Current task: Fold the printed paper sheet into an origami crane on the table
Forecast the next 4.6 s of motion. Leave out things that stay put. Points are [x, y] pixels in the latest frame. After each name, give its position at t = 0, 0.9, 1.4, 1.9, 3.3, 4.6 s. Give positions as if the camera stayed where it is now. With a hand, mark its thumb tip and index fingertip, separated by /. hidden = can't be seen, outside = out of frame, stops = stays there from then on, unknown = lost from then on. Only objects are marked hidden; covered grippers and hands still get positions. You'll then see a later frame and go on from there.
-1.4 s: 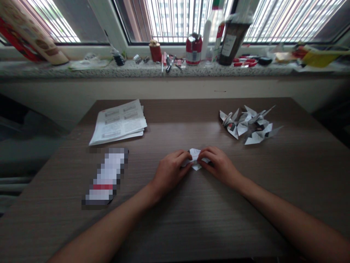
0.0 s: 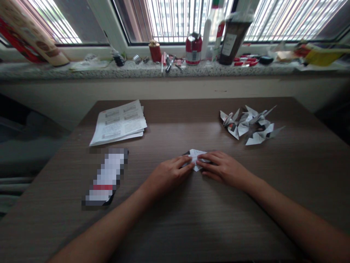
left hand: [188, 172]/[195, 165] [189, 174]/[196, 164] [188, 174]/[196, 163] [186, 177]/[194, 164] [192, 190]/[199, 169] [197, 193]/[202, 173]
right hand: [204, 173]/[195, 164] [206, 174]/[195, 162] [204, 176]/[195, 161] [205, 178]/[196, 161] [208, 169]/[198, 159] [202, 162]/[198, 157]

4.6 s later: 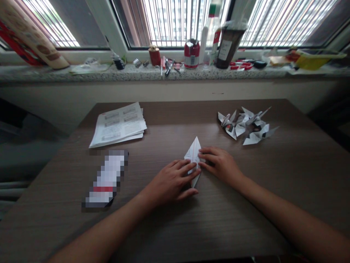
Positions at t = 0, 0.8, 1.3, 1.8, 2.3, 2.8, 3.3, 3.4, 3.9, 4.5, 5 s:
left hand: [197, 193]/[201, 172] [197, 188]/[199, 165] [197, 187]/[200, 165] [190, 177]/[193, 162] [192, 186]/[198, 170] [192, 181]/[196, 166] [192, 179]/[197, 167] [192, 178]/[197, 167] [192, 171]/[195, 168] [192, 169]/[193, 168] [193, 165]/[193, 164]
right hand: [201, 162]/[197, 157] [203, 172]/[197, 159] [206, 174]/[197, 163] [205, 175]/[197, 162] [205, 171]/[199, 158] [205, 171]/[196, 159] [204, 171]/[200, 168] [204, 171]/[200, 169] [203, 171]/[200, 169] [203, 169]/[201, 169] [201, 165]/[202, 164]

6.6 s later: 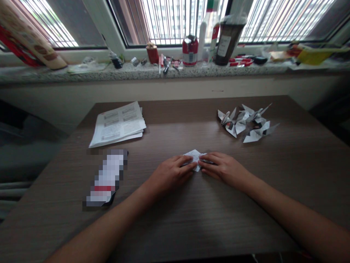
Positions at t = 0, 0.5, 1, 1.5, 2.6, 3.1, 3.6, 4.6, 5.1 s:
left hand: [192, 173]/[199, 165] [191, 174]/[199, 165] [191, 174]/[198, 165] [188, 177]/[196, 165] [192, 194]/[197, 172] [194, 191]/[198, 168] [195, 193]/[199, 167] [195, 194]/[198, 168] [196, 197]/[199, 167]
right hand: [204, 171]/[197, 165] [204, 170]/[197, 164] [204, 171]/[197, 164] [205, 172]/[197, 165] [205, 170]/[196, 158] [207, 162]/[197, 154] [208, 156]/[200, 144] [201, 173]/[193, 152] [197, 164]/[188, 149]

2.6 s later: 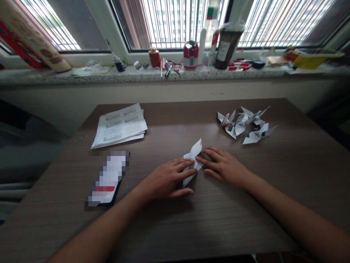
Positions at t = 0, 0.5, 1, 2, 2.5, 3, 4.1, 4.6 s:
left hand: [193, 194]/[198, 173] [195, 192]/[199, 168] [196, 193]/[200, 168] [196, 194]/[199, 169] [196, 197]/[200, 168] [197, 196]/[200, 168] [188, 173]/[192, 169] [188, 173]/[192, 167]
right hand: [206, 171]/[196, 159] [208, 163]/[197, 155] [209, 157]/[200, 146] [202, 174]/[194, 153] [198, 165]/[189, 150] [199, 158]/[192, 141] [204, 169]/[195, 160] [204, 167]/[197, 163]

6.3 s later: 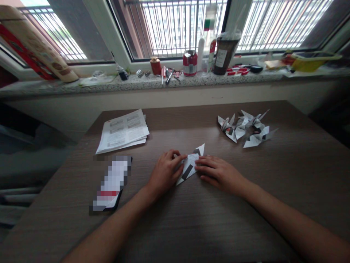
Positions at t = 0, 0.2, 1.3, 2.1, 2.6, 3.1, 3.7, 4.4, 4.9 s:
folded printed paper sheet: [191, 164] [193, 165] [194, 167] stops
left hand: [183, 165]/[188, 158] [186, 168]/[189, 159] [188, 170]/[190, 164] [187, 171]/[191, 165] [188, 174]/[197, 169] [191, 179]/[197, 172] [193, 186]/[199, 173] [188, 171]/[193, 168] [187, 167]/[191, 167]
right hand: [203, 177]/[194, 169] [204, 174]/[196, 168] [204, 171]/[196, 161] [210, 167]/[208, 167] [209, 172]/[201, 173] [207, 184]/[201, 174] [207, 179]/[205, 180] [206, 171]/[198, 164] [206, 166]/[199, 164]

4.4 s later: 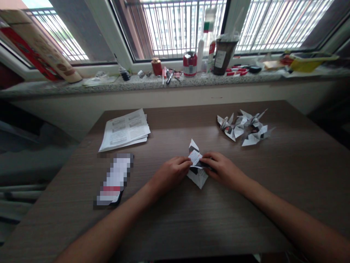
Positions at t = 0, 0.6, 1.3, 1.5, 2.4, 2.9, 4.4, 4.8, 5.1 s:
left hand: [188, 168]/[193, 166] [186, 165]/[190, 164] [190, 159]/[193, 160] [193, 163]/[196, 162] [189, 156]/[192, 155] [188, 155]/[190, 154] [187, 158]/[190, 152] [189, 159]/[190, 152] [194, 153]/[193, 153]
right hand: [205, 168]/[198, 162] [205, 164]/[199, 161] [201, 159]/[199, 159] [201, 160]/[199, 159] [200, 156]/[198, 152] [200, 156]/[198, 152] [203, 154]/[197, 149] [204, 156]/[200, 153] [203, 156]/[199, 153]

